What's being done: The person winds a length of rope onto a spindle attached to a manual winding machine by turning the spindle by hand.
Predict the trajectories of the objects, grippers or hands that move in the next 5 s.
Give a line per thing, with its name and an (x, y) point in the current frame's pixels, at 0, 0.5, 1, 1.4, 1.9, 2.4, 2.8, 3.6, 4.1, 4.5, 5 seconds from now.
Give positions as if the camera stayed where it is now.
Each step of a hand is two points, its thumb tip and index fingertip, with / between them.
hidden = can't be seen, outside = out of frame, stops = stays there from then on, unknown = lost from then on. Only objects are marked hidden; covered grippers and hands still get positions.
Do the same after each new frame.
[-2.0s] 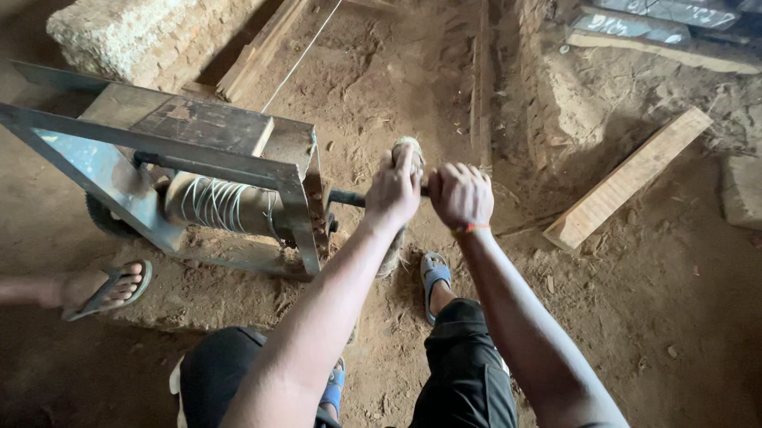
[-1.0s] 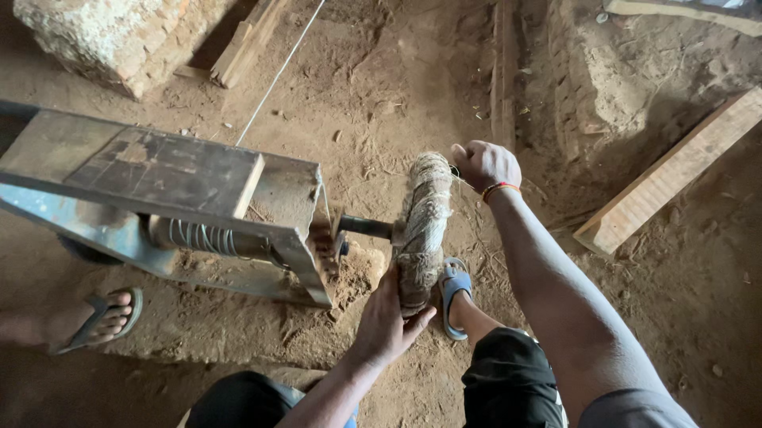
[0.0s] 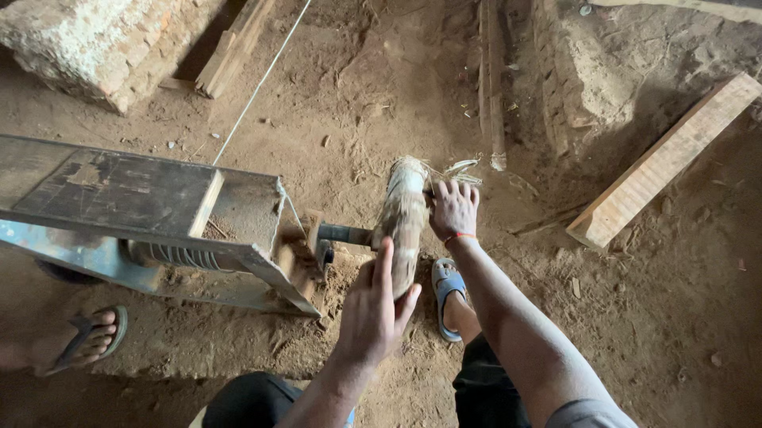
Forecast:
rope-wrapped hand wheel with crank handle: (402, 224) (406, 216) (392, 244) (387, 247) (388, 245) (387, 246) (385, 245) (388, 253) (396, 253) (404, 248) (403, 251)
left hand: (419, 285)/(384, 237) (420, 256)/(389, 204) (418, 222)/(386, 176) (416, 194)/(384, 154) (415, 176)/(402, 169) (407, 215)/(394, 171) (396, 254)/(390, 212) (403, 225)/(396, 173) (411, 199)/(398, 168) (414, 192)/(408, 180) (416, 194)/(407, 193)
right hand: (426, 196)/(434, 190) (422, 212)/(430, 206) (411, 237)/(421, 227) (406, 252)/(417, 245) (403, 273)/(416, 269) (395, 292)/(410, 290) (394, 305)/(410, 300) (404, 327)/(415, 312) (411, 338)/(421, 318) (420, 334)/(430, 311) (413, 328)/(436, 312)

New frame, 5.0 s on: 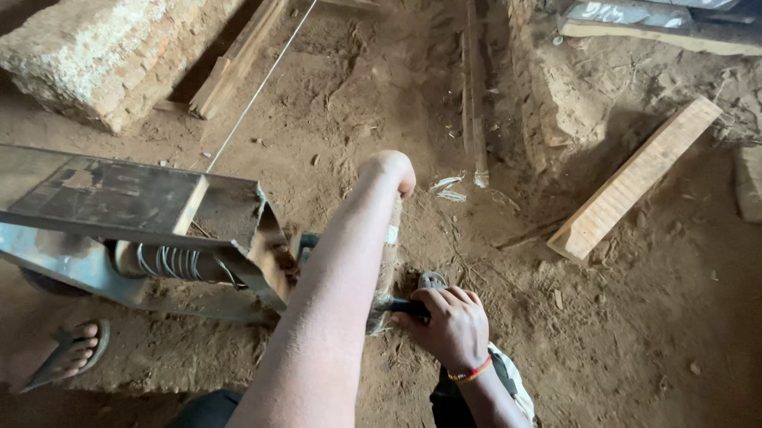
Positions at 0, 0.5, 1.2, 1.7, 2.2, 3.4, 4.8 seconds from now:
rope-wrapped hand wheel with crank handle: (387, 247) (374, 245) (374, 245) (377, 250) (381, 247) (377, 244) (373, 255)
left hand: (400, 197)/(392, 196) (355, 337)/(348, 281) (389, 332)/(381, 293) (361, 306)/(371, 276) (366, 297)/(371, 281) (366, 334)/(370, 278) (364, 305)/(367, 294)
right hand: (395, 315)/(417, 300) (389, 330)/(405, 317) (346, 242)/(367, 189) (373, 186)/(375, 170) (375, 181)/(381, 179) (367, 163)/(384, 161) (386, 193)/(412, 193)

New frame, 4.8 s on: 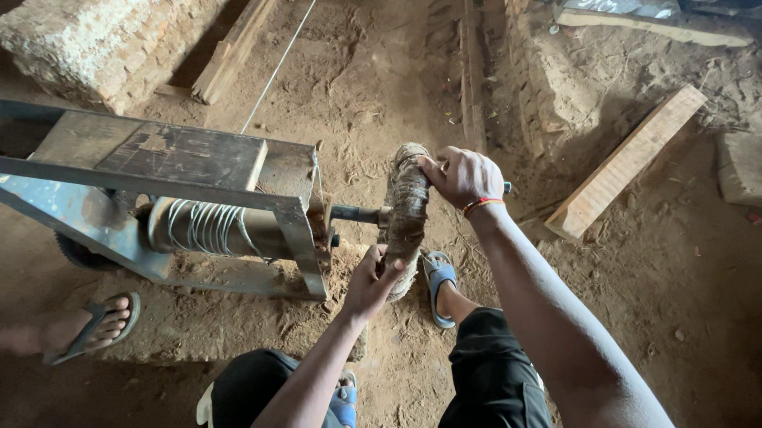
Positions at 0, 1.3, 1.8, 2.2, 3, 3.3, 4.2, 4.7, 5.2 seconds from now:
left hand: (403, 265)/(397, 259) (397, 287)/(397, 258) stops
right hand: (420, 161)/(440, 163) (417, 165)/(436, 181) stops

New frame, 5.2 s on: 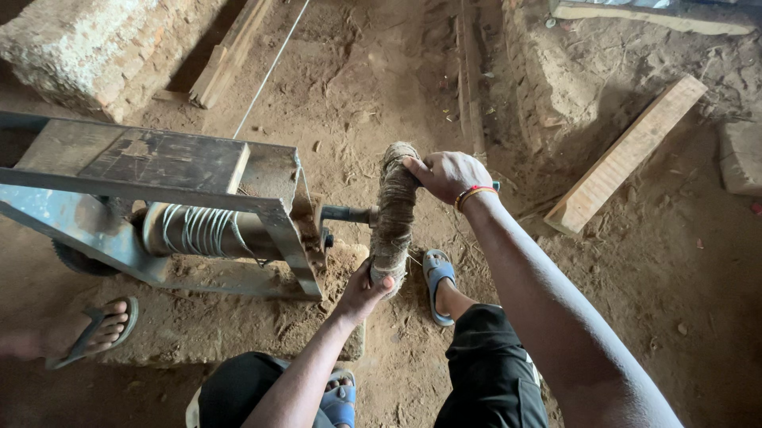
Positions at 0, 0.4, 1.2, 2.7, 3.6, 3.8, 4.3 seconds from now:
left hand: (388, 285)/(391, 257) (388, 283)/(392, 257) (389, 284)/(393, 257) (391, 272)/(395, 257) (396, 261)/(398, 260) (397, 264)/(398, 254) (401, 286)/(395, 250)
right hand: (406, 162)/(429, 178) (407, 161)/(430, 177) (408, 160)/(429, 175) (409, 152)/(430, 165) (410, 139)/(433, 151) stops

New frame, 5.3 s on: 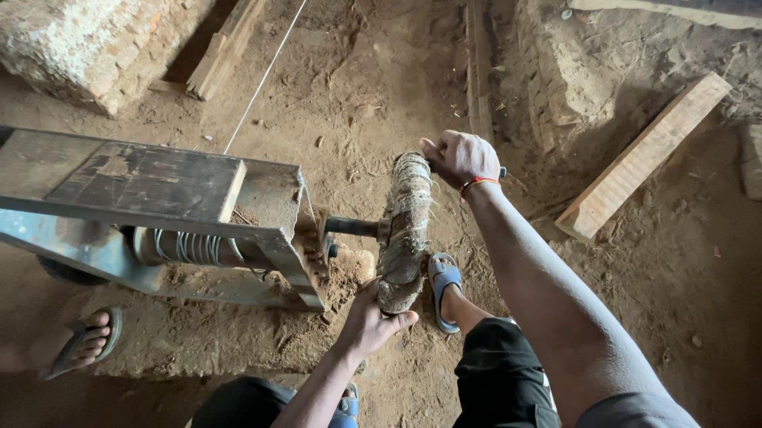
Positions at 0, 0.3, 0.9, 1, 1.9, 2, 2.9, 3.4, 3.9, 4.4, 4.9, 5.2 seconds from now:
left hand: (417, 315)/(412, 291) (421, 311)/(412, 294) (421, 304)/(411, 291) (423, 305)/(412, 293) (415, 321)/(391, 270) (417, 324)/(395, 272) (425, 316)/(402, 295) (427, 320)/(403, 291) (400, 304)/(400, 282) (392, 299)/(407, 280) (402, 326)/(406, 287) (410, 338)/(397, 288)
right hand: (422, 145)/(442, 155) (418, 146)/(438, 156) (416, 149)/(435, 162) (416, 150)/(435, 163) (418, 146)/(437, 157) (418, 148)/(437, 159) (425, 159)/(434, 164) (427, 164)/(434, 167) (433, 167)/(436, 166) (429, 205)/(437, 187) stops

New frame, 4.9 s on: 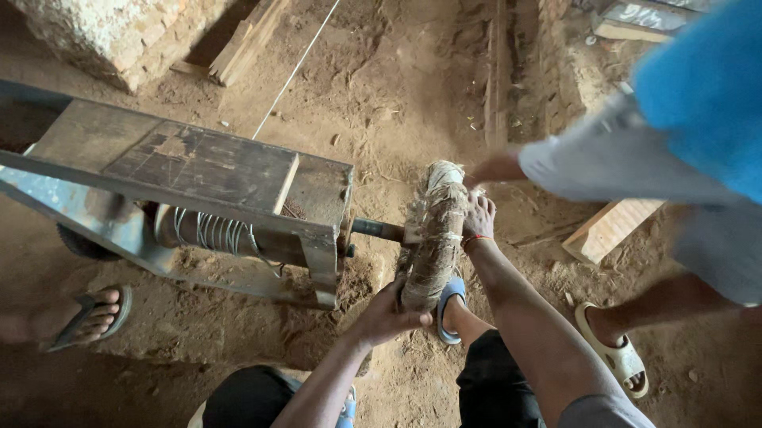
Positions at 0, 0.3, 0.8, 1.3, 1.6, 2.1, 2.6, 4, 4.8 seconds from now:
rope-wrapped hand wheel with crank handle: (433, 238) (431, 240) (433, 236) (431, 226) (431, 222) (431, 224) (425, 229) (424, 241) (427, 241)
left hand: (430, 322)/(429, 285) (430, 335)/(419, 286) (443, 322)/(431, 290) (450, 294)/(432, 262) (453, 285)/(428, 256) (470, 250)/(468, 204) (451, 229)/(461, 179) (452, 195)/(446, 176) (449, 181)/(444, 178)
right hand: (452, 211)/(457, 195) (451, 211)/(455, 195) (447, 228)/(453, 214) (442, 246)/(444, 235) (441, 247)/(441, 235) (433, 246)/(436, 237) (423, 256)/(433, 247) (422, 284)/(430, 282) (428, 303)/(436, 297)

